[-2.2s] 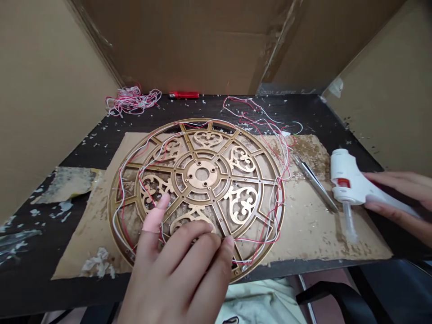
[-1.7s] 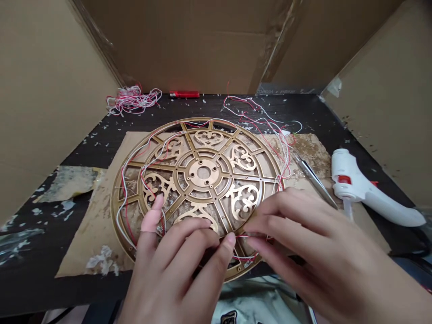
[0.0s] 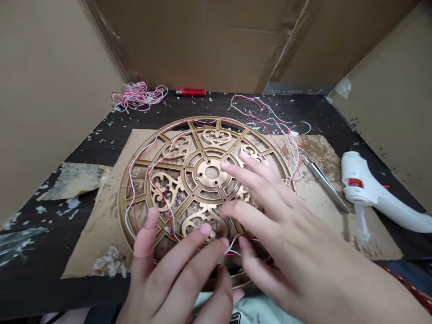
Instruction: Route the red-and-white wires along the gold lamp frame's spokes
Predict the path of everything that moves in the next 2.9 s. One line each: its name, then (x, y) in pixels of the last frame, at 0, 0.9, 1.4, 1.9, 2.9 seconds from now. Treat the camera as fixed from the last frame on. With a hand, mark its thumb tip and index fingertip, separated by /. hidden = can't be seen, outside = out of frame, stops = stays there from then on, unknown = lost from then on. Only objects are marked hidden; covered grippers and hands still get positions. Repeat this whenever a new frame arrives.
red-and-white wire string: (235, 243) (236, 227) (239, 223) (247, 225) (266, 246)
left hand: (215, 261)/(228, 278) (245, 280)/(238, 282) (233, 251)/(242, 254) unknown
right hand: (244, 230)/(222, 225) (253, 221)/(234, 222) (256, 227)/(235, 218) (279, 217)/(245, 216) (275, 236)/(267, 232)

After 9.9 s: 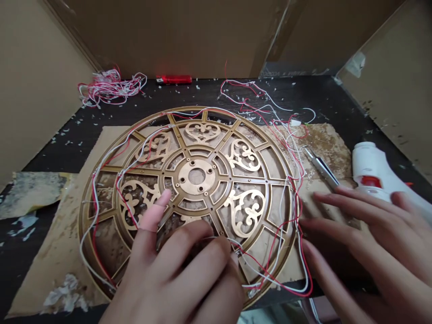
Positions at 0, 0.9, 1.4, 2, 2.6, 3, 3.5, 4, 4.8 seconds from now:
red-and-white wire string: (273, 279) (282, 269) (300, 275) (278, 233) (267, 211) (267, 212) (268, 212) (262, 211) (269, 217)
left hand: (229, 272)/(224, 277) (242, 276)/(237, 266) (225, 268)/(229, 274) (241, 272)/(244, 262) (240, 271)/(242, 260) (221, 272)/(223, 286) (231, 267)/(235, 265) (215, 265)/(228, 281) (227, 264)/(228, 278)

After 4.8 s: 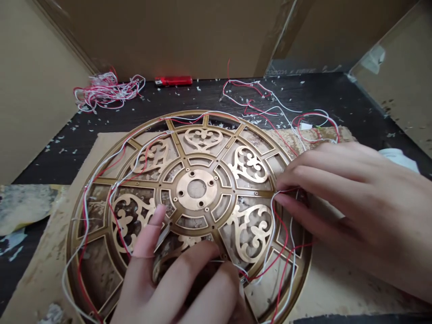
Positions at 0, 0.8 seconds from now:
left hand: (231, 290)/(233, 306) (205, 292)/(230, 302)
right hand: (260, 206)/(270, 196) (271, 194)/(275, 195)

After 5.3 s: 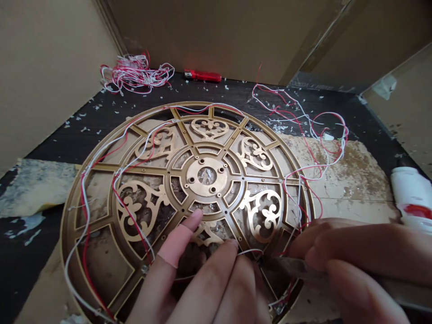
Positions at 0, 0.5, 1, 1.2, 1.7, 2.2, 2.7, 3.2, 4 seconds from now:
metal tweezers: hidden hidden hidden hidden hidden hidden hidden (359, 255) (383, 280)

